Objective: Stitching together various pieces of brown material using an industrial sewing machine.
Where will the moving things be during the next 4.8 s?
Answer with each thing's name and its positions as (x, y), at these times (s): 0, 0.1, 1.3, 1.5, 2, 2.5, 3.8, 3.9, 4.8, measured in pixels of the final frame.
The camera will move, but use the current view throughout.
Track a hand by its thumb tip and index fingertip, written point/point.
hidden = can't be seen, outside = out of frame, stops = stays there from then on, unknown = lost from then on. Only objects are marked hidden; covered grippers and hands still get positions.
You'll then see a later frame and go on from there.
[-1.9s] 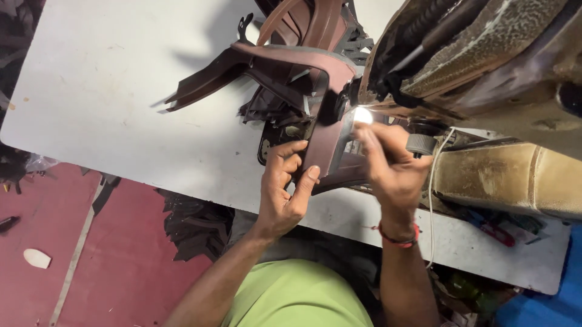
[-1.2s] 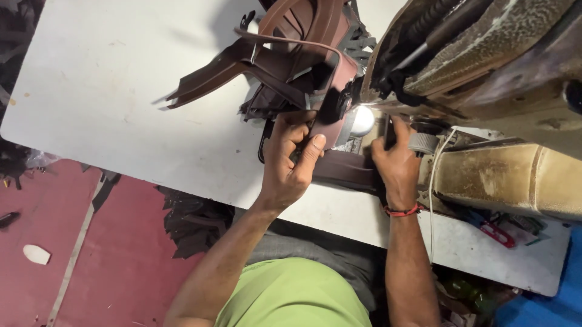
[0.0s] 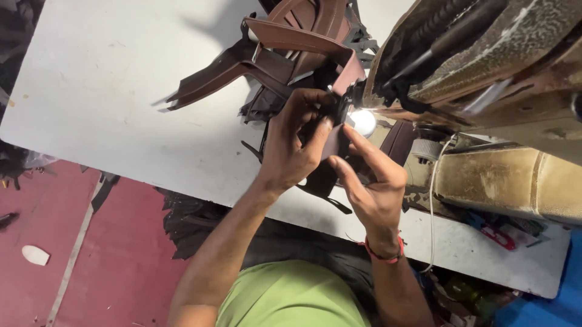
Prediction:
brown U-shaped leather piece: (326, 163) (323, 166) (330, 142) (331, 138) (340, 114) (335, 99) (332, 88) (334, 88) (329, 107)
left hand: (326, 119)/(326, 101) (329, 115)/(326, 95) (315, 171)/(317, 144) (316, 162)/(321, 136) (328, 130)/(329, 107) (321, 115)/(324, 94) (327, 122)/(325, 108) (327, 120)/(325, 106) (313, 178)/(303, 149)
right hand: (331, 163)/(349, 128) (335, 155)/(348, 127) (340, 142)/(347, 122) (334, 161)/(345, 131) (339, 156)/(339, 139) (371, 148)/(364, 129) (510, 212)/(505, 195) (419, 183)/(426, 170) (337, 141)/(346, 121)

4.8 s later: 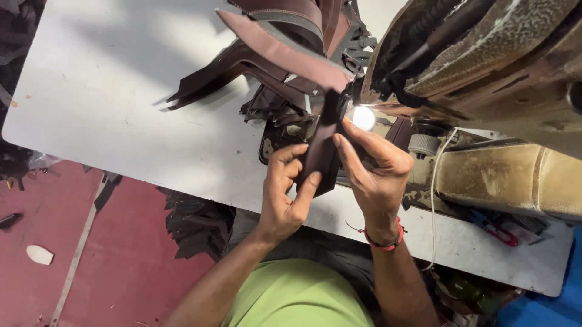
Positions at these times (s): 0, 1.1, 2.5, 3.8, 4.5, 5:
brown U-shaped leather piece: (330, 104) (344, 89) (358, 8) hidden hidden hidden
brown U-shaped leather piece: (398, 134) (364, 184) (325, 150) (329, 134) (339, 95) (328, 87)
left hand: (315, 176)/(304, 147) (324, 140)/(319, 123) (323, 151)/(322, 132) (324, 145)/(322, 122) (332, 114)/(332, 90) (336, 121)/(331, 109)
right hand: (339, 138)/(348, 119) (411, 155)/(417, 146) (337, 146)/(348, 120) (328, 171)/(337, 149) (351, 143)/(347, 125) outside/(579, 259)

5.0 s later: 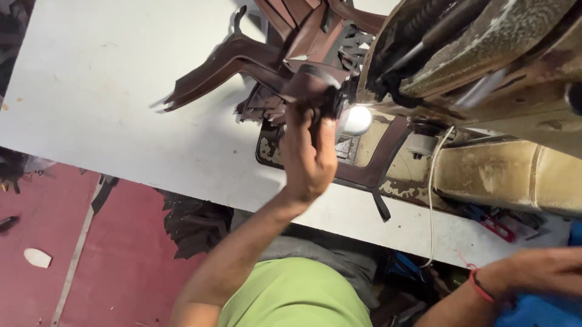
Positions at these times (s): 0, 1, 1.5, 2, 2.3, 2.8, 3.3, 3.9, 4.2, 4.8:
brown U-shaped leather piece: (318, 86) (329, 80) (321, 97) (321, 103) (323, 95) (335, 80) (343, 61) (346, 50) (332, 40) (332, 40)
brown U-shaped leather piece: (364, 174) (364, 174) (364, 174) (364, 174) (364, 174) (349, 175) (348, 209) (308, 189) (303, 172) (321, 156)
left hand: (327, 119)/(322, 108) (324, 115)/(318, 100) (323, 127)/(321, 115) (306, 171)/(293, 148) (310, 162)/(298, 139) (316, 146)/(305, 122) (318, 131)/(313, 109) (318, 141)/(306, 128) (317, 122)/(309, 96) (317, 175)/(302, 132)
right hand: outside/(571, 252) (388, 169)/(398, 153) (335, 138)/(342, 119) (355, 137)/(358, 120) (372, 143)/(395, 126) (387, 149)/(392, 152) (397, 180)/(410, 165) (314, 179)/(325, 153) (332, 158)/(349, 133) (332, 140)/(340, 117)

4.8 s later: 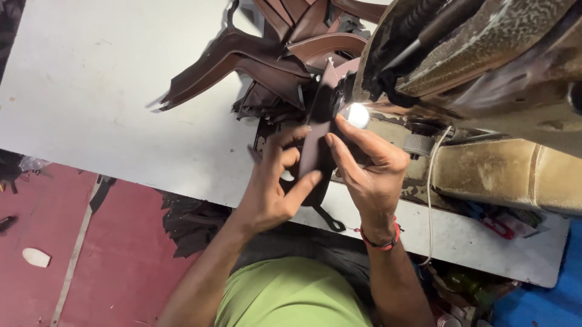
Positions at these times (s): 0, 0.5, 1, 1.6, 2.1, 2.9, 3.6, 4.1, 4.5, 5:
brown U-shaped leather piece: (316, 159) (318, 166) (315, 148) (323, 123) (322, 98) (331, 87) (329, 85) (319, 103) stops
left hand: (315, 176)/(300, 132) (309, 185)/(305, 158) (308, 166)/(306, 142) (316, 135)/(314, 115) (314, 112)/(317, 88) (323, 112)/(320, 99) (323, 113)/(319, 100) (325, 122)/(318, 110) (310, 139)/(300, 117) (308, 170)/(295, 150)
right hand: (330, 140)/(338, 116) (333, 138)/(339, 117) (331, 143)/(337, 121) (326, 157)/(328, 139) (335, 136)/(333, 120) (527, 213)/(579, 233) (516, 215)/(525, 197) (335, 144)/(345, 116) (328, 140)/(336, 118) (328, 140)/(336, 119)

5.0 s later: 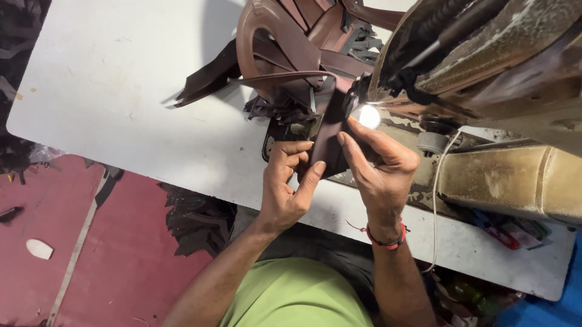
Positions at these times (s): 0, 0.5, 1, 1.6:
brown U-shaped leather piece: (335, 102) (339, 89) (324, 83) (312, 80)
left hand: (321, 167)/(309, 146) (322, 140)/(316, 128) (330, 116)/(319, 108) (289, 128)/(263, 124)
right hand: (343, 138)/(353, 117) (345, 137)/(352, 118) (339, 170)/(345, 147) (325, 196)/(329, 180)

